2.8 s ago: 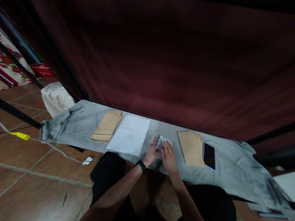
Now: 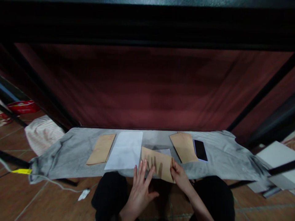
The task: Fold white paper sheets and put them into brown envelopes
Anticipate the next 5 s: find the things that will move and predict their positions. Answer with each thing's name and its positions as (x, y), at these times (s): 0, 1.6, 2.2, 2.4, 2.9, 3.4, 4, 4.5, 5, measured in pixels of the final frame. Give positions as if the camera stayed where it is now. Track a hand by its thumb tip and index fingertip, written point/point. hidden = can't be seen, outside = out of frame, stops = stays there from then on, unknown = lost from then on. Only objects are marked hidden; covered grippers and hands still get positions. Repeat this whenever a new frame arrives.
folded white paper: (164, 152) (167, 150) (167, 158) (167, 159) (168, 158) hidden hidden hidden hidden
brown envelope: (158, 164) (142, 162) (144, 163) (147, 163) (155, 163) (159, 160) (163, 149) (159, 147) (158, 149)
left hand: (157, 190)/(153, 170) (139, 174)/(140, 154) (138, 173)/(141, 154) (141, 173)/(144, 154) (150, 171)/(155, 154) (152, 169)/(157, 152) (161, 160)/(159, 156) (156, 158)/(157, 149) (164, 144)/(165, 138)
right hand: (167, 167)/(163, 163) (174, 153)/(174, 153) (175, 159)/(176, 160) (173, 160)/(175, 163) (166, 164)/(164, 166) (170, 162)/(171, 157) (170, 160)/(170, 158) (167, 166)/(162, 161) (166, 166)/(161, 161)

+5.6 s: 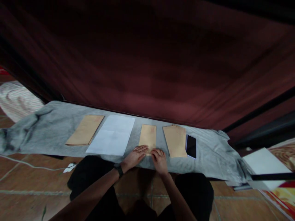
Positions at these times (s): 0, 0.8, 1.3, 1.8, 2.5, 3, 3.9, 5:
left hand: (146, 155)/(150, 151) (141, 151)/(139, 144) (148, 147)/(146, 146) (152, 152)/(155, 147) (153, 142)/(156, 136) (155, 141)/(158, 135) (153, 160)/(156, 161) (151, 169)/(155, 154)
right hand: (152, 155)/(150, 153) (150, 161)/(152, 151) (150, 153)/(151, 147) (151, 153)/(147, 156) (151, 164)/(151, 154) (154, 163)/(153, 153) (160, 149)/(159, 147) (146, 134)/(146, 128)

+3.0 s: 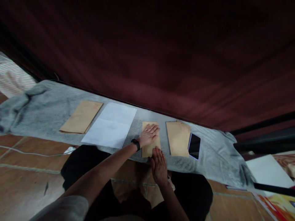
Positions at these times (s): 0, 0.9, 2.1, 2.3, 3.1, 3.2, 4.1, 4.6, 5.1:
brown envelope: (151, 139) (151, 137) (149, 135) (148, 135) (148, 134) (148, 132) (179, 138) stops
white paper sheet: (111, 125) (111, 125) (111, 125) (111, 125) (111, 125) (111, 125) (114, 127) (99, 123) (116, 131)
left hand: (157, 136)/(160, 130) (152, 156)/(156, 158) (150, 166)/(155, 152) (149, 169)/(154, 152) (143, 162)/(147, 151) (144, 162)/(147, 151) (102, 126)/(94, 119) (84, 118)/(88, 120) (104, 130)/(105, 127)
right hand: (153, 160)/(154, 150) (161, 146)/(159, 143) (147, 128)/(147, 121) (148, 125)/(150, 119) unknown

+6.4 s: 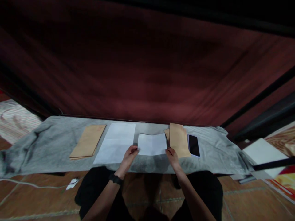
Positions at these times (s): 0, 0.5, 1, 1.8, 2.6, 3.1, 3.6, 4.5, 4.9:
white paper sheet: (152, 144) (153, 145) (152, 145) (151, 145) (153, 145) (151, 146) (155, 138) (150, 146) (151, 145)
left hand: (139, 150)/(138, 148) (153, 154)/(155, 144) (148, 149)/(146, 140) (146, 148)/(144, 140) (150, 150)/(147, 142) (151, 158)/(146, 146) (157, 149)/(154, 138) (151, 151)/(152, 147) (150, 148)/(147, 140)
right hand: (166, 150)/(166, 151) (159, 149)/(159, 142) (155, 147)/(156, 139) (156, 146)/(158, 138) (158, 148)/(161, 140) (163, 143)/(165, 140) unknown

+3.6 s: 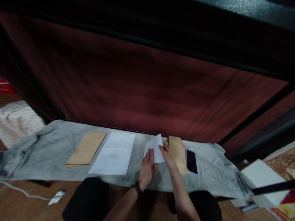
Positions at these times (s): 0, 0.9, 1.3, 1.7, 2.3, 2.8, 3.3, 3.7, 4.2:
white paper sheet: (154, 150) (148, 159) (149, 158) (149, 159) (149, 155) (151, 163) (150, 163) (150, 163) (151, 159)
left hand: (155, 162)/(152, 151) (149, 164)/(149, 160) (147, 160)/(145, 152) (140, 163)/(137, 154) (141, 155)/(140, 156) (142, 178)/(147, 176) (139, 181)/(147, 177) (139, 180)/(146, 178) (140, 163)/(139, 155)

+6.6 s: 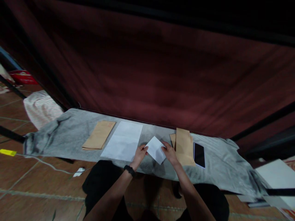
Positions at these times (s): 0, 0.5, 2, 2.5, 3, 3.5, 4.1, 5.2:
brown envelope: (99, 134) (99, 134) (111, 137) (146, 149) (144, 153) (145, 155) (146, 145) (126, 145)
left hand: (149, 147)/(148, 151) (146, 153)/(148, 153) (107, 143)/(108, 142) (146, 155)/(142, 156) (153, 160)/(153, 149) (153, 162)/(154, 152) (154, 159)/(156, 148) (136, 143)/(136, 137)
right hand: (163, 147)/(161, 143) (155, 157)/(155, 149) (155, 158)/(158, 150) (155, 159)/(155, 158) (159, 156)/(158, 155) (161, 159)/(160, 159) (158, 156)/(157, 154) (154, 160)/(155, 152)

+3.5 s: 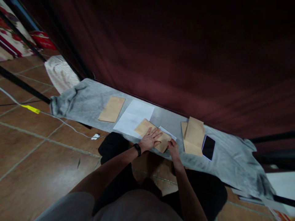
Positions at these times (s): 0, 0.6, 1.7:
brown envelope: (153, 135) (156, 127) (137, 122)
left hand: (160, 143)/(163, 134) (162, 141)/(167, 131) (146, 123)/(146, 117)
right hand: (168, 142)/(167, 142) (166, 140)/(166, 137) (162, 142)/(164, 134)

